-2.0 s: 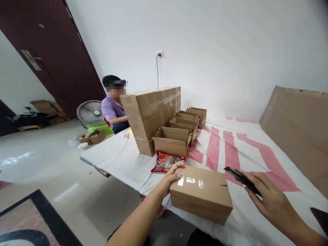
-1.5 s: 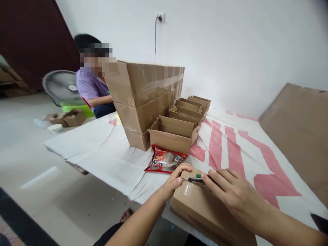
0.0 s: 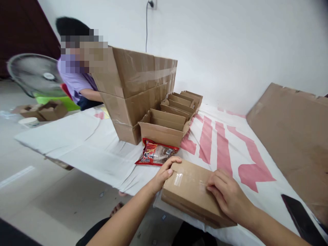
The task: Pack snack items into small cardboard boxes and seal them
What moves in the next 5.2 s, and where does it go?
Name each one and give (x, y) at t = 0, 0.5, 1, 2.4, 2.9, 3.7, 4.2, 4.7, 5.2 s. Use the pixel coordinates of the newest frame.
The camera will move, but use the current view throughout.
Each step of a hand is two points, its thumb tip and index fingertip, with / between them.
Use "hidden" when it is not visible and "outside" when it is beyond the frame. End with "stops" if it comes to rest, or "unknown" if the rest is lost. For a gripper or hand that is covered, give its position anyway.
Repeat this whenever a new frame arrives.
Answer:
small cardboard box: (196, 193) (196, 194) (199, 192) (215, 209) (225, 221) (216, 210) (218, 215) (224, 208) (205, 197)
purple tissue pack: hidden hidden hidden (205, 198) (205, 198) (205, 198) (206, 198) (207, 198) (245, 169)
left hand: (172, 170)/(180, 162) (172, 170)/(180, 162) (171, 170)/(179, 162) (181, 208)/(180, 215) (186, 225)/(197, 228) (182, 223)/(181, 223) (186, 216)/(184, 211) (193, 216)/(191, 208) (177, 207)/(178, 189)
right hand: (212, 184)/(210, 191) (205, 181)/(203, 187) (240, 222)/(236, 223) outside (235, 242)/(212, 214) (215, 201)/(208, 198) unknown

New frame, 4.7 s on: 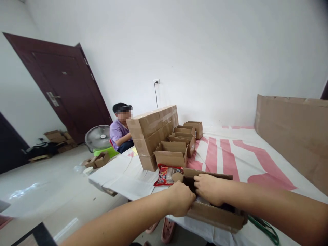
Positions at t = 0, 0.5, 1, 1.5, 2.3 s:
small cardboard box: (211, 202) (196, 194) (193, 186) (193, 186) (185, 188)
purple tissue pack: (203, 199) (208, 164) (190, 136) (190, 140) (224, 209)
left hand: (188, 208)/(188, 205) (177, 201)/(178, 191) (191, 135)/(188, 129) (190, 142)/(185, 132) (175, 206)/(172, 184)
right hand: (205, 201)/(201, 197) (213, 168)/(208, 153) (191, 131)/(191, 131) (189, 143)/(191, 136) (231, 213)/(222, 210)

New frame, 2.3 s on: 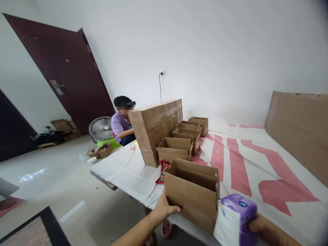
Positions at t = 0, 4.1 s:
small cardboard box: (192, 193) (167, 167)
purple tissue pack: (236, 220) (166, 188)
red snack packet: (162, 173) (192, 158)
left hand: (178, 211)/(174, 184) (160, 191)/(159, 179)
right hand: (244, 227)/(232, 220) (192, 163)/(190, 153)

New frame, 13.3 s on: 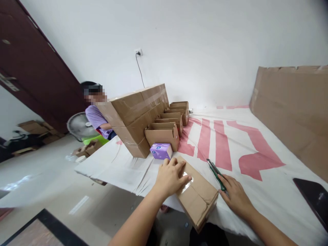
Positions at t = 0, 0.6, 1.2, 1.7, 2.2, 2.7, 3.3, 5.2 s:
green utility knife: (216, 175) (208, 162) (209, 155) (181, 168) (202, 172) (212, 175) (239, 190) (251, 200)
small cardboard box: (195, 193) (198, 186) (197, 187) (196, 189) (196, 188) (196, 188) (196, 186) (194, 189)
left hand: (191, 177)/(187, 164) (181, 169)/(181, 162) (170, 173)/(179, 163) (170, 174)/(179, 162) (170, 173)/(179, 163) (170, 173)/(179, 163) (171, 173)/(179, 163) (173, 193)/(171, 188)
right hand: (221, 188)/(218, 176) (221, 183)/(219, 180) (220, 160)/(215, 152) (205, 168)/(188, 168) (227, 169)/(207, 172) (239, 176)/(217, 176) (254, 193)/(239, 185) (238, 214)/(233, 210)

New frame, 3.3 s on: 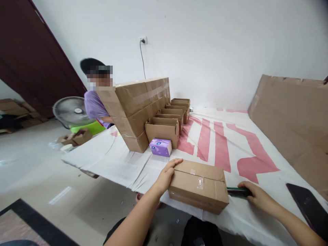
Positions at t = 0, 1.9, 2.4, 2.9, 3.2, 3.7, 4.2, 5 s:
green utility knife: (239, 192) (274, 206) stops
left hand: (173, 171)/(182, 161) (180, 192)/(177, 187) (177, 193)/(178, 184) (172, 198)/(175, 189) (173, 197)/(174, 193) (170, 205)/(177, 193) (171, 204)/(179, 193) (171, 197)/(176, 190)
right hand: (252, 195)/(238, 186) (243, 216)/(238, 211) (218, 226)/(208, 194) (235, 207)/(233, 197) (211, 193)/(204, 187) unknown

